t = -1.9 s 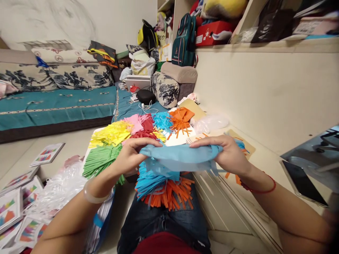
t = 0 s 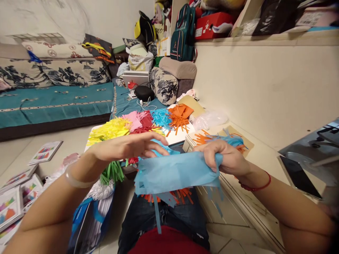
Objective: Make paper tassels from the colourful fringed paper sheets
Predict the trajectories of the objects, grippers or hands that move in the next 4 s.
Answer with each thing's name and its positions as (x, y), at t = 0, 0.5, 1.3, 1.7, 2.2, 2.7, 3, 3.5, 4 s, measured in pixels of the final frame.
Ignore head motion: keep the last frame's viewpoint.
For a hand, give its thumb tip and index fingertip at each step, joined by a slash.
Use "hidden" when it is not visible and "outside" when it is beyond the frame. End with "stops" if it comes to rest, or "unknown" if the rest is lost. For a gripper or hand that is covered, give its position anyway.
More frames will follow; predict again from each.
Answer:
light blue fringed paper sheet: (177, 172) (177, 176) (175, 177) (176, 171) (184, 172) (184, 174) (184, 170) (184, 173) (182, 174)
left hand: (144, 160)/(165, 153) (175, 177)/(163, 178) (168, 168)/(149, 172) (169, 173)/(159, 177) (166, 168)/(171, 161) (159, 171)/(157, 184) (156, 168)/(155, 171) (187, 174)/(175, 187) (172, 175)/(164, 188)
right hand: (205, 161)/(216, 171) (217, 178)/(206, 174) (188, 169)/(191, 170) (185, 166)/(183, 163) (202, 171)/(199, 173) (210, 174)/(215, 192) (210, 174)/(211, 185) (194, 186)/(187, 168) (193, 174)/(195, 179)

